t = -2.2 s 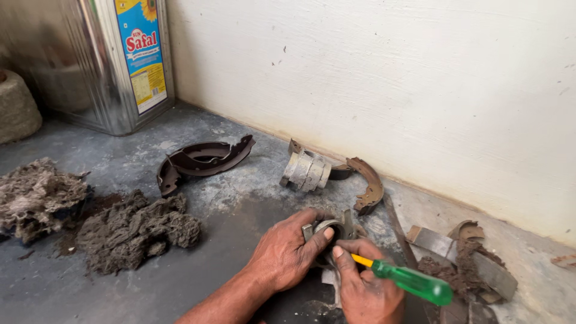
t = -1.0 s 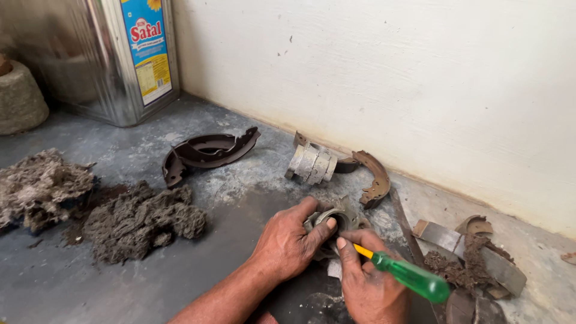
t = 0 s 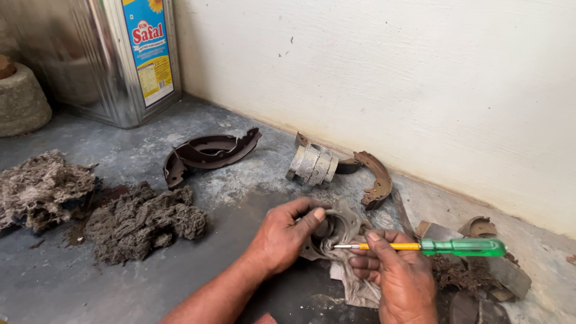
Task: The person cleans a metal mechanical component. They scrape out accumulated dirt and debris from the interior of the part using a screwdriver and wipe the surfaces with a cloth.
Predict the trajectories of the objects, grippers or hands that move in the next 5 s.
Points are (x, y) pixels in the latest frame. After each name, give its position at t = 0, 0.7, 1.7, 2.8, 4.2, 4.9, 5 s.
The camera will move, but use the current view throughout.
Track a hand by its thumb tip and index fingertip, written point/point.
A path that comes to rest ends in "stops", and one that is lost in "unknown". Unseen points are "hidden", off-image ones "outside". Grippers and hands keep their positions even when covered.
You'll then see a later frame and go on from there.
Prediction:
green-handled screwdriver with yellow shaft: (427, 247) (412, 258) (408, 265) (404, 263) (408, 254) (396, 267) (416, 262)
dirty grey cloth rag: (353, 252) (351, 239) (349, 234) (348, 236) (350, 235) (353, 220) (355, 220)
flanged aluminium housing with lugs: (326, 232) (340, 230) (335, 223) (334, 227) (321, 227) (331, 223) (334, 225)
left hand: (322, 212)/(324, 209) (327, 225)/(329, 204) (326, 229)/(321, 218) (329, 224)/(317, 214) (310, 244)/(309, 213) (331, 257)/(318, 195) (332, 260)/(318, 198)
right hand: (372, 237)/(372, 237) (355, 238)/(354, 238) (354, 236)/(355, 238) (348, 241)/(349, 242) (351, 239)/(350, 244) (340, 244)/(341, 242) (359, 237)/(360, 238)

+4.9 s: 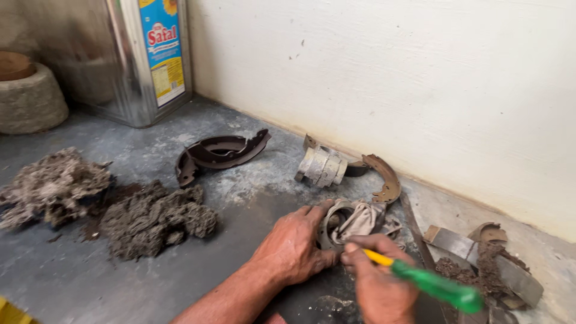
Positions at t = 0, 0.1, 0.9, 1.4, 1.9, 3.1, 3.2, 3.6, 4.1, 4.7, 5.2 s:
green-handled screwdriver with yellow shaft: (405, 271) (426, 267) (425, 265) (409, 271) (417, 274) (450, 268) (461, 273) (435, 265) (411, 274) (412, 272) (414, 270)
left hand: (340, 258)/(328, 197) (341, 261)/(328, 199) (340, 267)/(337, 198) (339, 262)/(336, 197) (345, 260)/(330, 199) (344, 263)/(335, 198) (343, 264)/(333, 199) (345, 264)/(336, 198) (340, 264)/(327, 202) (341, 262)/(329, 200) (345, 254)/(332, 210)
right hand: (349, 246)/(350, 244) (368, 239)/(369, 241) (370, 242)/(370, 245) (354, 241)/(353, 243) (356, 241)/(356, 242) (381, 243)/(380, 241) (391, 244)/(389, 244) (377, 241)/(378, 245) (354, 246)/(355, 250) stops

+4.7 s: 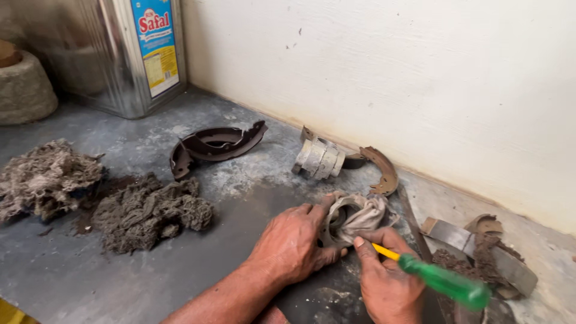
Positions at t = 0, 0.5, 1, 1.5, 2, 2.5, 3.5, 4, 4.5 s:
green-handled screwdriver with yellow shaft: (412, 265) (414, 263) (402, 265) (402, 264) (414, 260) (427, 260) (403, 258) (410, 254) (410, 257)
flanged aluminium housing with lugs: (342, 221) (342, 223) (341, 228) (339, 232) (347, 227) stops
left hand: (341, 255)/(328, 193) (344, 247)/(332, 203) (343, 216)/(331, 190) (340, 211)/(325, 205) (341, 220)/(342, 195) (345, 219)/(344, 193) (345, 228)/(340, 198) (345, 232)/(339, 199) (350, 235)/(339, 201)
right hand: (357, 238)/(359, 241) (356, 239)/(357, 242) (351, 238)/(358, 242) (349, 236)/(356, 244) (362, 233)/(363, 239) (369, 234)/(369, 237) (354, 236)/(359, 242) (360, 238)/(363, 241) (360, 235)/(363, 242)

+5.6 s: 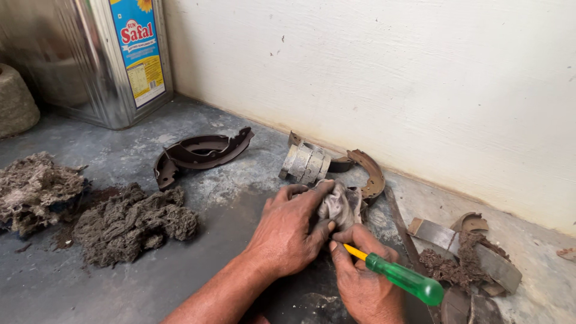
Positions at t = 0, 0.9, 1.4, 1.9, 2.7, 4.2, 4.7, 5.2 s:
green-handled screwdriver with yellow shaft: (379, 265) (376, 263) (375, 263) (376, 261) (385, 254) (394, 257) (413, 250) (462, 254)
left hand: (330, 228)/(328, 181) (362, 193)/(359, 146) (327, 209)/(307, 187) (337, 199)/(324, 180) (329, 208)/(328, 194) (322, 202)/(327, 183) (320, 200)/(325, 181) (315, 200)/(327, 190)
right hand: (332, 241)/(339, 238) (331, 241)/(336, 235) (331, 239)/(337, 239) (330, 241)/(337, 240) (331, 236)/(339, 240) (343, 238)/(346, 241) (351, 237)/(352, 238) (401, 237)/(399, 225)

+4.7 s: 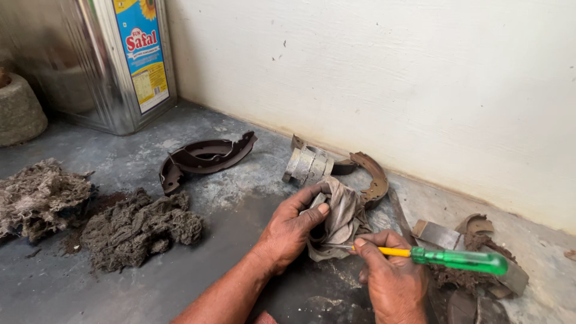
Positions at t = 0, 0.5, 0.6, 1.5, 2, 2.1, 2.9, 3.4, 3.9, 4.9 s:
green-handled screwdriver with yellow shaft: (421, 256) (471, 259) (478, 258) (550, 257) (525, 247) (513, 241) hidden hidden hidden hidden
dirty grey cloth rag: (342, 216) (345, 216) (345, 215) (434, 260) (431, 258) (427, 258) (465, 252) stops
flanged aluminium housing with lugs: (326, 232) (324, 238) (325, 239) (321, 247) (321, 250) (321, 247) (325, 242) (364, 235) (366, 236) (372, 230)
ribbed cylindrical aluminium housing: (309, 168) (309, 168) (309, 168) (309, 168) (309, 168) (309, 168) (309, 168) (309, 168) (316, 170) (325, 243)
left hand: (327, 206)/(331, 187) (321, 205)/(333, 195) (320, 206)/(334, 196) (319, 204)/(335, 201) (318, 208)/(335, 204) (318, 204)/(333, 198) (317, 203)/(327, 201) (318, 180)/(290, 161) (329, 193)/(313, 145) (338, 269)/(314, 215)
right hand: (357, 242)/(359, 244) (408, 242)/(406, 230) (417, 241)/(411, 226) (521, 249)/(506, 251) (494, 241)/(493, 245) (485, 244)/(489, 248) (368, 233)/(376, 214) (384, 243)/(384, 234) (382, 239)/(386, 233) (377, 236)/(392, 222)

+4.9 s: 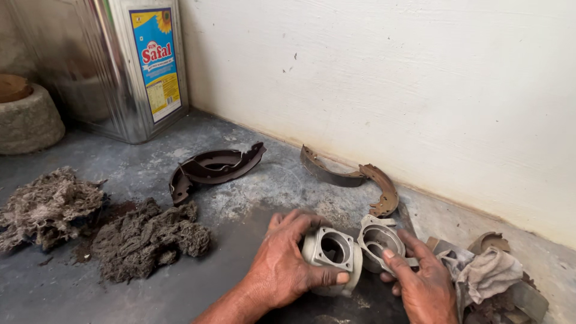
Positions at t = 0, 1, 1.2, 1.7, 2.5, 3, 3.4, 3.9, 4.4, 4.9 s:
flanged aluminium housing with lugs: (382, 244) (380, 242) (380, 241) (389, 226) (357, 218) (359, 222) (351, 239) (342, 226) (337, 226) (332, 221)
ribbed cylindrical aluminium housing: (333, 257) (338, 254) (338, 253) (335, 241) (331, 243) (331, 243) (327, 251) (325, 246) (327, 254) (324, 250)
left hand: (346, 286)/(322, 228) (347, 295)/(341, 234) (350, 290)/(338, 228) (349, 265)/(331, 213) (340, 257)/(328, 207) (344, 267)/(327, 208) (333, 267)/(330, 201) (349, 275)/(328, 194) (338, 258)/(333, 208) (336, 260)/(331, 211)
right hand: (387, 251)/(403, 237) (363, 265)/(402, 232) (364, 265)/(405, 233) (389, 253)/(412, 221) (367, 261)/(393, 203) (363, 255)/(385, 213) (344, 269)/(375, 215) (341, 256)/(357, 226) (357, 260)/(363, 240) (343, 259)/(363, 235)

